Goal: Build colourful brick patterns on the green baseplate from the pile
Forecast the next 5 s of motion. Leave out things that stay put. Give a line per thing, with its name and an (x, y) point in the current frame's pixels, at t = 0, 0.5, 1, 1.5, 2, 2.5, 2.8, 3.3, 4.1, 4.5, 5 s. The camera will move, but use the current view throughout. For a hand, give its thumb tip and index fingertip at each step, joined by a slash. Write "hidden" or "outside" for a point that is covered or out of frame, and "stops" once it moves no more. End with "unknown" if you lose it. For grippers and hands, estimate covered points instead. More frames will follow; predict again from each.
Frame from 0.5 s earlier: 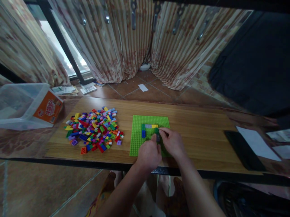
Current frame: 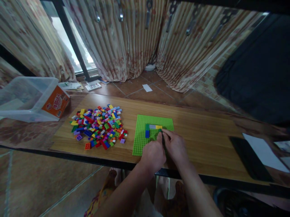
blue brick: (87, 133) (87, 133) (87, 133) (87, 133) (87, 133) (87, 133) (87, 133) (87, 133) (85, 132) (130, 144) (152, 143)
left hand: (161, 147)/(160, 133) (161, 149)/(161, 135) (160, 145)/(160, 132) (155, 137)/(156, 132) (114, 119)/(114, 116) (88, 117)/(91, 113) (62, 120)/(67, 117) (24, 128)/(31, 125) (21, 130)/(22, 127) (121, 137)/(123, 131) (151, 146)/(153, 143)
right hand: (164, 133)/(161, 130) (162, 134)/(159, 133) (165, 136)/(161, 130) (166, 137)/(163, 136) (162, 139)/(159, 138) (133, 145)/(130, 144) (121, 147)/(118, 145) (100, 155)/(98, 151) (83, 135)/(84, 131) (131, 146)/(128, 144) (160, 136)/(156, 142)

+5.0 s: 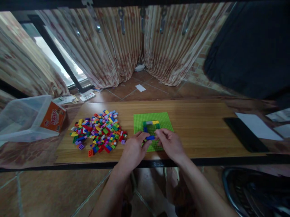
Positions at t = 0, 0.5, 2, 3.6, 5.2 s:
left hand: (150, 141)/(152, 138) (154, 137)/(154, 134) (154, 137)/(154, 137) (116, 128)/(118, 124) (75, 148)/(75, 138)
right hand: (157, 130)/(155, 136) (164, 128)/(162, 130) (157, 132)/(161, 135) (158, 133)/(162, 136) unknown

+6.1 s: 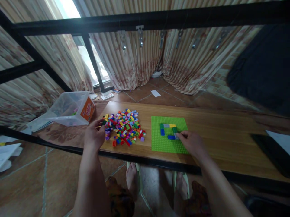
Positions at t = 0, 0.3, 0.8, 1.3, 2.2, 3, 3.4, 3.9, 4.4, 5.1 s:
dark green brick: (104, 122) (159, 134) (165, 138) stops
left hand: (107, 126)/(107, 121) (157, 137)/(160, 135) (165, 135)/(165, 142) (161, 134)/(161, 140) (162, 135)/(163, 136) (161, 135)/(162, 137) (161, 134)/(161, 136) (158, 133)/(160, 137) (163, 132)/(159, 134) (158, 136)/(160, 134)
right hand: (177, 133)/(178, 138) (180, 131)/(179, 134) (169, 139)/(165, 136) (168, 138)/(166, 137) (170, 136)/(168, 134) (169, 136)/(166, 136) (168, 136)/(166, 138) (174, 134)/(170, 132) (184, 135)/(180, 133) (184, 136)/(179, 133)

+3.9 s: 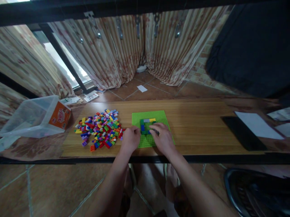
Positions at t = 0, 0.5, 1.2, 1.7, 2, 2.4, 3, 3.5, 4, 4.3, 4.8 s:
left hand: (137, 131)/(141, 135) (143, 129)/(140, 131) (137, 134)/(140, 131) (139, 142)/(141, 131) (141, 140)/(143, 137) (141, 141)/(143, 135) (151, 137)/(145, 125) (155, 141)/(146, 127) (155, 144)/(147, 127) (137, 135)/(137, 123) (75, 128)/(78, 125)
right hand: (153, 130)/(149, 128) (163, 128)/(160, 127) (163, 130)/(159, 127) (160, 128)/(157, 125) (159, 128)/(155, 125) (160, 128)/(157, 125) (159, 127)/(155, 123) (157, 128)/(154, 123) (158, 127)/(156, 123) (151, 125)/(151, 122) (116, 156)/(112, 155)

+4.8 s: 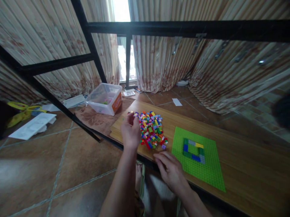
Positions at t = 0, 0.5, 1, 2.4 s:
left hand: (139, 118)/(138, 116) (142, 147)/(139, 151) (131, 133)/(135, 133) (177, 135)/(174, 134)
right hand: (159, 159)/(154, 156) (158, 143)/(155, 143) (149, 151)/(145, 151) (226, 158)/(215, 152)

